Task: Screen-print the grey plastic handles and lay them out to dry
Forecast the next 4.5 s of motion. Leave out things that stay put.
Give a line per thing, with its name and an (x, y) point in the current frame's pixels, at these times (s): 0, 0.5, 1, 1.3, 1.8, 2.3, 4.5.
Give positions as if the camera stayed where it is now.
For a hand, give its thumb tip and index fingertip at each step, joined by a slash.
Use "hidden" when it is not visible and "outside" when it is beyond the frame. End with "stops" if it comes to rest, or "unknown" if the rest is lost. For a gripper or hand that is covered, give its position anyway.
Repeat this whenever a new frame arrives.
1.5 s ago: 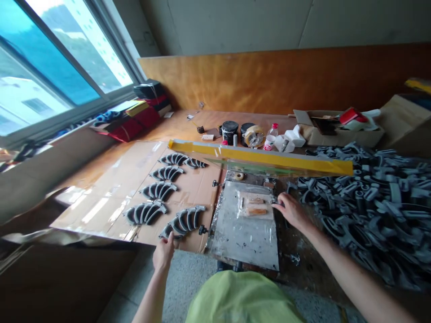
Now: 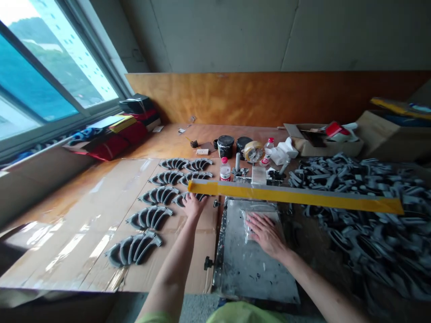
screen printing frame with green mesh: (276, 192) (264, 230) (252, 252) (252, 250) (251, 252) hidden (247, 247)
small ink squeegee: (259, 176) (259, 176) (258, 202) (262, 227) (260, 228) (255, 183) (256, 195)
bunch of nested grey plastic handles: (185, 199) (194, 199) stops
grey plastic handle: (250, 226) hidden hidden hidden hidden hidden (192, 252)
left hand: (205, 195)/(199, 194) (203, 210)/(213, 216) (217, 247)/(213, 236) stops
right hand: (252, 232)/(246, 223) (286, 210)/(282, 205) (259, 207)/(256, 206) (270, 228)/(264, 232) (266, 229)/(260, 231) (282, 191)/(280, 188) (258, 199)/(254, 191)

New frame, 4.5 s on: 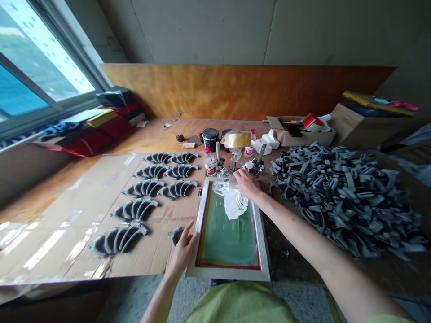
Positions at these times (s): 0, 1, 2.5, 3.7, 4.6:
screen printing frame with green mesh: (230, 229) (229, 229) (212, 165) (232, 206) (230, 227)
small ink squeegee: (235, 180) (238, 190) hidden (237, 171) (240, 207)
left hand: (197, 232)/(194, 222) (196, 231)/(195, 223) (174, 243)/(171, 258) (178, 197)/(188, 198) (198, 227)/(197, 222)
right hand: (237, 184)/(234, 177) (238, 195)/(233, 190) (319, 214)/(323, 215) unknown

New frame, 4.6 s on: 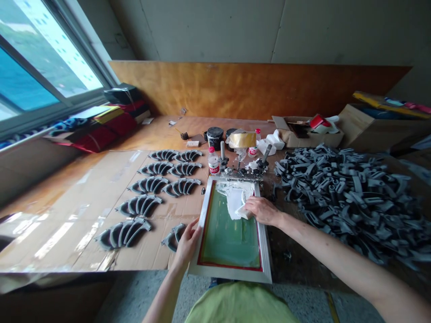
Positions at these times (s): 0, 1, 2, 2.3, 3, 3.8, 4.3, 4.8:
screen printing frame with green mesh: (232, 227) (238, 184) (235, 166) (235, 166) (234, 222) (232, 227) (232, 228) (239, 185)
small ink squeegee: (244, 208) (244, 172) (244, 172) (244, 172) (244, 172) (246, 205) (242, 194) (241, 167)
grey plastic handle: hidden (246, 208) (159, 250) (161, 248) (161, 248) (161, 248) (161, 248) hidden
grey plastic handle: hidden hidden (278, 211) (240, 207) hidden hidden hidden (157, 250)
left hand: (201, 226)/(199, 221) (185, 173)/(193, 175) (163, 249)/(170, 263) (179, 200)/(180, 208) (182, 206)/(194, 207) (200, 229)/(199, 223) (200, 228)/(198, 222) (183, 176)/(194, 179)
right hand: (253, 209)/(246, 213) (262, 189)/(262, 186) (277, 215)/(279, 211) (249, 210)/(242, 208) unknown

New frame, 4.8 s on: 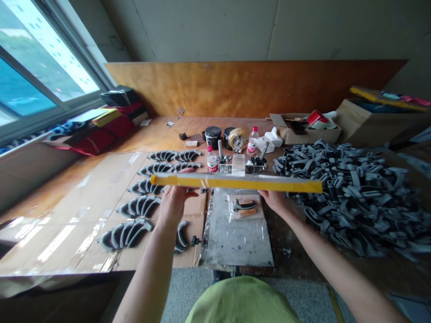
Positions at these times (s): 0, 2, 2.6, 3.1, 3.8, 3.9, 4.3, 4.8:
screen printing frame with green mesh: (237, 182) (236, 186) (232, 224) (232, 223) (233, 220) (236, 201) (241, 164) (241, 164)
small ink squeegee: (238, 164) (238, 164) (236, 182) (241, 201) (242, 170) (242, 170) hidden hidden
bunch of nested grey plastic handles: (182, 236) (182, 236) (182, 236) (182, 236) (182, 236) (182, 236) (182, 236) (162, 243)
grey plastic handle: hidden (233, 207) hidden hidden hidden hidden (244, 204) (150, 254)
left hand: (181, 174)/(192, 178) (177, 174)/(191, 183) (201, 227)/(197, 218) (201, 227)/(200, 221) (185, 206)/(193, 205) (179, 191)/(191, 191) (192, 178)/(199, 179) (163, 246)/(176, 256)

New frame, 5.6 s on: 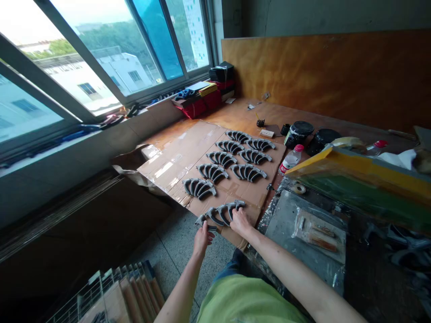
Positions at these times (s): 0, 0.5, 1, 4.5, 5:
bunch of nested grey plastic handles: (221, 214) (226, 210) (239, 194) (263, 197) (263, 197)
grey plastic handle: (204, 222) (209, 213) hidden hidden hidden
grey plastic handle: hidden hidden hidden (384, 285) (370, 265)
left hand: (206, 219)/(211, 232) (214, 213)/(213, 226) (226, 197)/(226, 207) unknown
right hand: (235, 223)/(234, 215) (233, 221)/(234, 214) (244, 207)/(247, 200) (395, 295)/(403, 296) (380, 280)/(368, 270)

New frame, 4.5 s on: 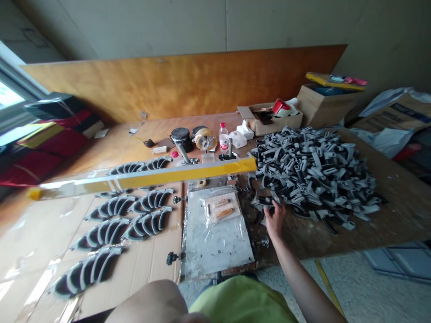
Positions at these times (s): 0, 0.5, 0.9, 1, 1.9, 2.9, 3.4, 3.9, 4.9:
screen printing frame with green mesh: (168, 178) (168, 178) (168, 178) (168, 178) (201, 224) (212, 229) (212, 230) (209, 182) (194, 168)
small ink squeegee: hidden hidden hidden hidden (203, 176) (204, 214) (197, 204) (192, 170) hidden
grey plastic handle: (265, 205) (255, 199) (231, 202) (225, 204) hidden hidden hidden (221, 207) (153, 257)
right hand: (268, 206)/(273, 202) (261, 204)/(256, 203) (229, 206)/(228, 199) (224, 209)/(223, 204) unknown

